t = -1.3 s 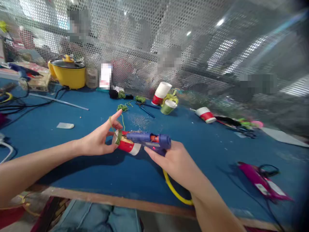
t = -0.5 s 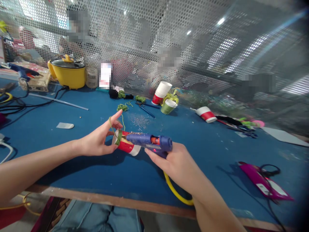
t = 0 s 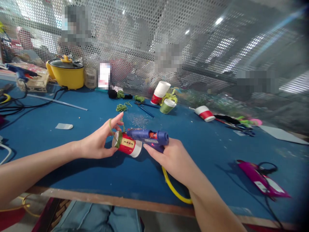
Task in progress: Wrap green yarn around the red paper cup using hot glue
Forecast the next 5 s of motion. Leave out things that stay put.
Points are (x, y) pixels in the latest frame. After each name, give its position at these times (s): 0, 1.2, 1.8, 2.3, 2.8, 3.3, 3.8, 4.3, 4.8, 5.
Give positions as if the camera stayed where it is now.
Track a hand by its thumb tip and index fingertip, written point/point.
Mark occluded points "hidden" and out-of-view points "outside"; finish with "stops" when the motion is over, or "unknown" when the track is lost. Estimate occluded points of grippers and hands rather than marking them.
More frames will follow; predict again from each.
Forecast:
red paper cup with green yarn band: (128, 145) (126, 143) (126, 145) (128, 144) (126, 137) (126, 137) (124, 131) stops
blue hot glue gun: (151, 137) (150, 147) (152, 143) (151, 135) (165, 114) (152, 121) (160, 124) stops
left hand: (116, 147)/(123, 113) (117, 145)/(120, 110) (117, 145)/(121, 110) (116, 147)/(122, 113) (117, 140)/(117, 107) (116, 138)/(115, 106) (116, 135)/(111, 104) (116, 133)/(109, 104) (116, 134)/(110, 104) (117, 135)/(112, 104)
right hand: (146, 143)/(147, 148) (147, 152)/(143, 151) (148, 149)/(146, 151) (146, 141)/(148, 146) (161, 116)/(162, 125) (151, 119)/(154, 128) (158, 117)/(156, 128) (147, 126)/(146, 137) (157, 122)/(146, 120) (140, 130)/(140, 131)

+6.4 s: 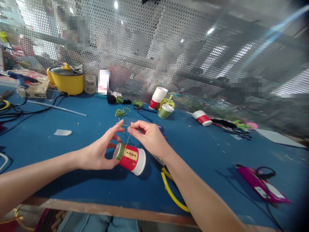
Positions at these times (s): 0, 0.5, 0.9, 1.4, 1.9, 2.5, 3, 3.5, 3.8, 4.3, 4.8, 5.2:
left hand: (118, 159)/(124, 120) (116, 161)/(125, 123) (116, 161)/(128, 126) (119, 158)/(123, 123) (118, 154)/(122, 128) (118, 156)/(125, 125) (119, 158)/(122, 140) (123, 156)/(123, 145) (123, 156)/(122, 148) (123, 157)/(124, 144) (120, 156)/(122, 144) (119, 161)/(130, 136)
right hand: (128, 129)/(129, 132) (125, 132)/(128, 137) (123, 136)/(126, 140) (124, 137)/(125, 143) (123, 138)/(125, 144) (125, 135)/(128, 141) (126, 135)/(127, 141) (124, 136)/(125, 142) (124, 137)/(125, 143) (125, 136)/(126, 142) (122, 136)/(123, 141) (125, 113)/(128, 118)

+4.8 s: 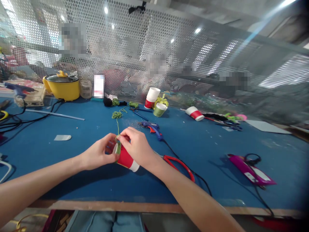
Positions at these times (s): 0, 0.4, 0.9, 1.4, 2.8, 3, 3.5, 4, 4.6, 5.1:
red paper cup with green yarn band: (126, 158) (129, 159) (128, 157) (126, 153) (122, 147) (123, 148) (124, 149) (125, 150) stops
blue hot glue gun: (153, 128) (153, 128) (153, 127) (153, 127) (145, 140) (145, 139) (147, 140) (148, 139) stops
green yarn strand: (118, 128) (124, 122) (112, 122) stops
left hand: (119, 155)/(120, 143) (118, 160)/(126, 135) (118, 158)/(124, 142) (117, 154)/(122, 136) (115, 146)/(117, 131) (115, 148)/(115, 137) (114, 150)/(115, 140) (113, 153)/(118, 141) (114, 155)/(118, 144) (114, 155)/(118, 144)
right hand: (120, 136)/(121, 141) (121, 115)/(124, 119) (121, 101)/(115, 116) (155, 133)/(159, 132) (141, 148)/(140, 150) (142, 147)/(142, 149) (144, 148)/(145, 152) (144, 146)/(148, 152) (145, 147)/(146, 152) (146, 148)/(147, 153)

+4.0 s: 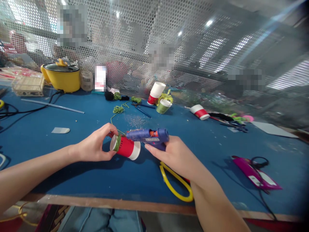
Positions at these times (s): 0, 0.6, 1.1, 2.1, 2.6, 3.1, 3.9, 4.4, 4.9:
red paper cup with green yarn band: (126, 147) (127, 149) (126, 148) (127, 148) (126, 146) (126, 146) (128, 150) stops
blue hot glue gun: (151, 137) (152, 137) (153, 138) (151, 137) (154, 127) (158, 118) (154, 125) stops
green yarn strand: (113, 117) (113, 117) (113, 117) (113, 117) (113, 117) (113, 117) (113, 117) (116, 121) (132, 118)
left hand: (113, 149)/(118, 137) (113, 151)/(119, 140) (113, 151)/(119, 140) (114, 150)/(119, 139) (113, 150)/(119, 139) (113, 149)/(119, 140) (114, 154)/(121, 143) (115, 157)/(124, 152) (117, 154)/(121, 138)
right hand: (146, 143)/(150, 149) (148, 145)/(148, 149) (148, 145)/(149, 151) (147, 145)/(147, 148) (147, 137)/(152, 141) (153, 122)/(155, 125) (126, 128)/(128, 142) (119, 134)/(123, 138) (137, 119)/(139, 121)

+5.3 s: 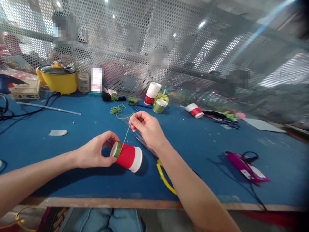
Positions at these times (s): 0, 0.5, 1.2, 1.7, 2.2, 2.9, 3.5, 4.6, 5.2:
green yarn strand: (127, 118) (126, 116) (124, 122) (123, 123) (123, 122) (123, 122) (124, 122) (123, 122) (117, 119)
left hand: (114, 158)/(119, 145) (115, 158)/(119, 146) (114, 162)/(120, 148) (114, 164)/(123, 150) (114, 165)/(122, 152) (114, 164)/(125, 151) (112, 154)/(125, 151) (117, 153)/(121, 138) (117, 156)/(122, 133)
right hand: (129, 117)/(133, 121) (130, 116)/(133, 120) (123, 121)/(127, 124) (120, 129)/(123, 131) (119, 136)/(122, 137) (118, 138)/(120, 139) (119, 136)/(121, 149) (118, 137)/(118, 143) (119, 127)/(116, 124)

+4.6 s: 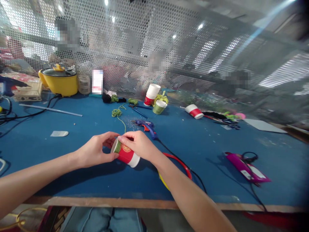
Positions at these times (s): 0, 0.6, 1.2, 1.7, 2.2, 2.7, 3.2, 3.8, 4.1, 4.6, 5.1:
red paper cup with green yarn band: (126, 153) (126, 152) (127, 153) (126, 154) (126, 152) (126, 151) (123, 144) (121, 145) (122, 145) stops
blue hot glue gun: (148, 126) (148, 126) (148, 126) (148, 126) (147, 125) (147, 125) (151, 126) (146, 142) (145, 144) (147, 141) (149, 141)
green yarn strand: (123, 123) (117, 119) stops
left hand: (117, 154)/(121, 139) (117, 156)/(122, 134) (116, 157)/(118, 144) (117, 156)/(119, 135) (117, 155)/(120, 133) (117, 154)/(121, 139) (115, 148)/(117, 134) (114, 146)/(116, 134) (115, 146)/(116, 134) (114, 149)/(118, 132) (114, 150)/(119, 129)
right hand: (118, 138)/(119, 144) (119, 128)/(116, 125) (152, 115)/(155, 119) (119, 142)/(120, 145) (128, 121)/(128, 127) (149, 132)/(149, 130) (146, 137)/(144, 137) (140, 148)/(142, 152) (140, 149)/(145, 154) (142, 147)/(146, 152) (144, 147)/(149, 153)

